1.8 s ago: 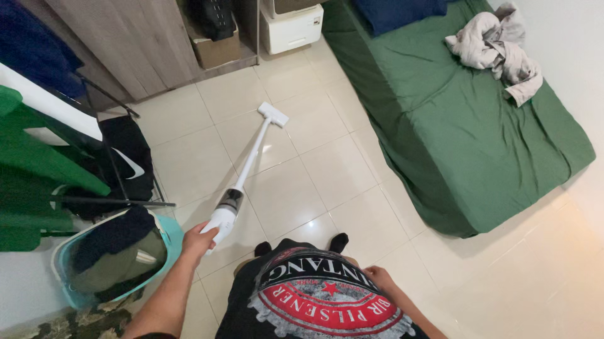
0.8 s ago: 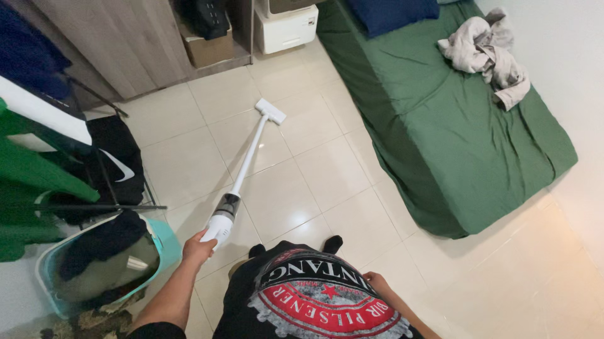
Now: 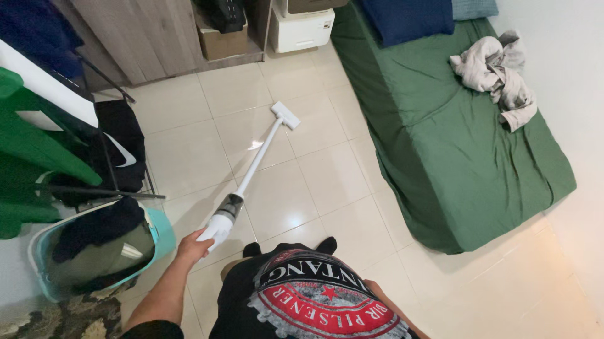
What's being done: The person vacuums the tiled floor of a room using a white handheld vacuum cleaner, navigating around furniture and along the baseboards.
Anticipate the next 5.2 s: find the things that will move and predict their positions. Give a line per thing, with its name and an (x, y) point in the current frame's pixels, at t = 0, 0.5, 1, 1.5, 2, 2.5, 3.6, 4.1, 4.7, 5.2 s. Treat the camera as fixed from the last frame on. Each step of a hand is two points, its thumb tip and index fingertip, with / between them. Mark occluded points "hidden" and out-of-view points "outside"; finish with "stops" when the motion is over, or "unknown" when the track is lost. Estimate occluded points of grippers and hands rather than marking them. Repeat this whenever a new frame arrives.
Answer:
white stick vacuum cleaner: (240, 192) (226, 193) (260, 175) (244, 204) (291, 174) (284, 188) (327, 168) (330, 155) (338, 171) (342, 168)
left hand: (214, 240)/(208, 229) (196, 242)/(189, 225) (245, 228)/(235, 209) (216, 255)/(210, 242) (268, 207)/(266, 210) (246, 226)/(244, 232) (312, 205)/(313, 211) (314, 191)/(317, 196) (328, 217)/(331, 222) (338, 231)/(339, 234)
right hand: (351, 283)/(354, 281) (343, 248)/(344, 250) (351, 286)/(356, 285) (355, 270)/(358, 273) (363, 260)/(365, 263) (369, 268)/(370, 272) (329, 213)/(317, 224) (330, 199)/(321, 203) (348, 223)/(339, 228) (349, 220)/(345, 228)

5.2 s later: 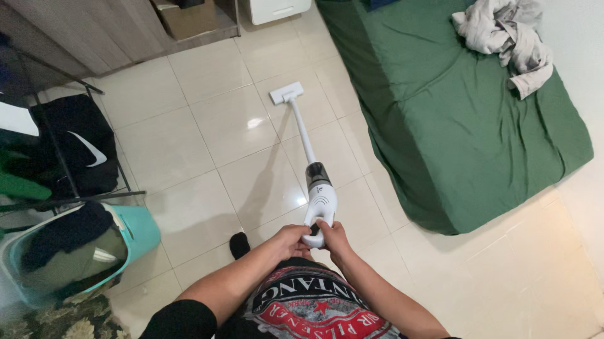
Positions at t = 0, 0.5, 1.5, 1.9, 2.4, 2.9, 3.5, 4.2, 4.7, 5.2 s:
white stick vacuum cleaner: (312, 161) (306, 148) (299, 148) (290, 152) (278, 150) (282, 142) (283, 152) (305, 136) (310, 119) (279, 103)
left hand: (310, 230)/(312, 232) (306, 223)/(311, 226) (306, 223)/(302, 203) (290, 234)/(288, 195) (269, 225)/(275, 193) (277, 215)/(281, 185) (276, 231)/(280, 199) (304, 211)/(300, 180) (317, 192)/(312, 160) (274, 178)/(275, 144)
right hand: (319, 219)/(316, 227) (308, 213)/(318, 208) (307, 202)/(298, 207) (295, 214)/(287, 221) (349, 241)/(354, 246) (347, 256)/(350, 258) (366, 258)/(369, 262) (381, 221)/(382, 223) (327, 170)/(321, 168) (293, 145)/(288, 151)

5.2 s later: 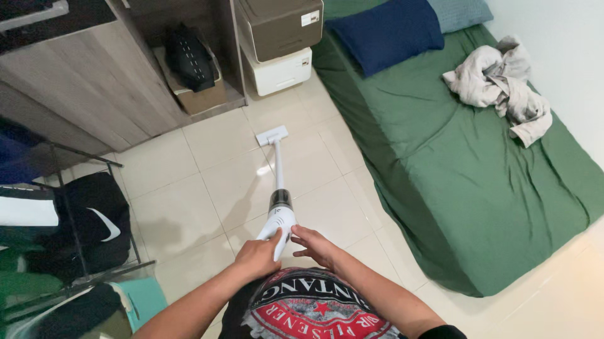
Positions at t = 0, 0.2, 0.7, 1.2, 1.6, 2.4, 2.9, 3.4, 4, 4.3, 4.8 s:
white stick vacuum cleaner: (280, 188) (282, 187) (289, 179) (286, 196) (287, 195) (267, 191) (267, 174) (258, 202) (262, 176) (262, 196) (256, 228)
left hand: (277, 264)/(278, 228) (280, 261)/(280, 225) (293, 248)/(290, 214) (279, 277)/(280, 236) (289, 267)/(284, 234) (255, 249)/(240, 251) (259, 225)/(248, 225) (249, 263)/(237, 261) (258, 226)/(245, 233) (254, 252)/(242, 254) (243, 295)/(230, 294)
right hand: (295, 228)/(291, 228) (293, 223)/(294, 223) (303, 228)/(291, 232) (298, 227)/(290, 230) (291, 230)/(297, 227) (353, 268)/(361, 267) (352, 275)/(358, 277) (324, 249)/(329, 246) (353, 266)/(359, 267) (354, 273)/(359, 271) (348, 261)/(353, 261)

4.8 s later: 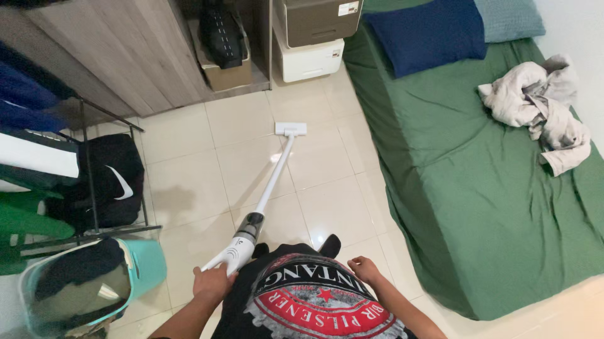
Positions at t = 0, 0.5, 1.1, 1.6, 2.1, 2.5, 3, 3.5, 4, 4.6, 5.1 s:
white stick vacuum cleaner: (259, 211) (266, 184) (249, 203) (260, 195) (245, 200) (242, 206) (260, 179) (276, 167) (279, 174) (280, 172) (280, 177)
left hand: (237, 273)/(225, 270) (250, 239)/(237, 239) (223, 264)/(209, 261) (240, 253)/(227, 253) (219, 259)/(206, 256) (218, 266)/(205, 264) (251, 236)/(241, 233) (280, 232)/(275, 221) (282, 240)/(278, 229) (285, 241)/(280, 227) (284, 245)/(279, 232)
right hand: (344, 258)/(349, 260) (347, 262)/(352, 264) (356, 266)/(360, 268) (347, 255)/(352, 257) (341, 269)/(347, 272) (340, 267)/(345, 269) (305, 243)/(305, 243) (285, 219)/(276, 224) (286, 221)/(277, 229) (288, 218)/(276, 238) (289, 223)/(277, 235)

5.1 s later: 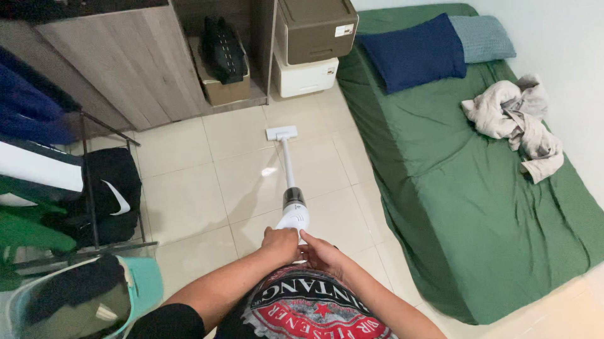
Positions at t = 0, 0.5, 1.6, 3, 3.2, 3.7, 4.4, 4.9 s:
white stick vacuum cleaner: (292, 186) (291, 186) (307, 188) (294, 181) (290, 177) (278, 179) (271, 184) (264, 185)
left hand: (297, 253)/(291, 240) (298, 250)/(292, 237) (321, 256)/(338, 231) (327, 248)/(330, 210) (319, 238)/(323, 203) (291, 238)/(301, 210) (286, 237)/(298, 209) (275, 247)/(283, 213)
right hand: (303, 231)/(290, 243) (298, 242)/(300, 228) (325, 250)/(326, 226) (318, 248)/(310, 222) (309, 239)/(301, 222) (297, 245)/(283, 225) (289, 241)/(280, 217) (285, 246)/(274, 222)

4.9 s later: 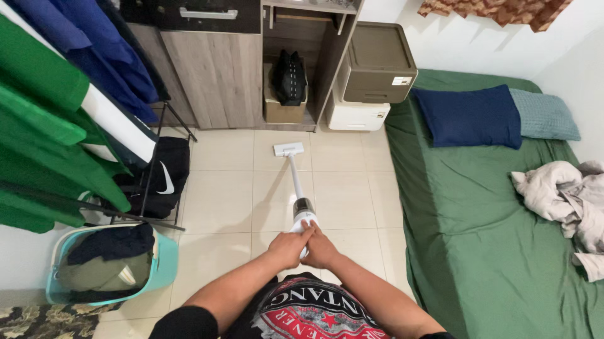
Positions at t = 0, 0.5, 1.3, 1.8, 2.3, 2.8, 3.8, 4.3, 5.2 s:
white stick vacuum cleaner: (300, 197) (289, 209) (282, 201) (281, 206) (279, 213) (279, 211) (289, 226) (300, 250) (297, 240)
left hand: (295, 256)/(311, 227) (291, 269)/(303, 237) (282, 264)/(298, 224) (284, 273)/(299, 233) (285, 266)/(297, 238) (284, 271)/(297, 237) (294, 286)/(305, 250) (309, 310)/(318, 279) (306, 297)/(315, 268)
right hand: (303, 261)/(298, 235) (293, 281)/(288, 250) (291, 267)/(285, 233) (294, 276)/(285, 244) (287, 283)/(279, 255) (293, 282)/(281, 251) (306, 292)/(292, 265) (320, 321)/(304, 295) (317, 307)/(301, 283)

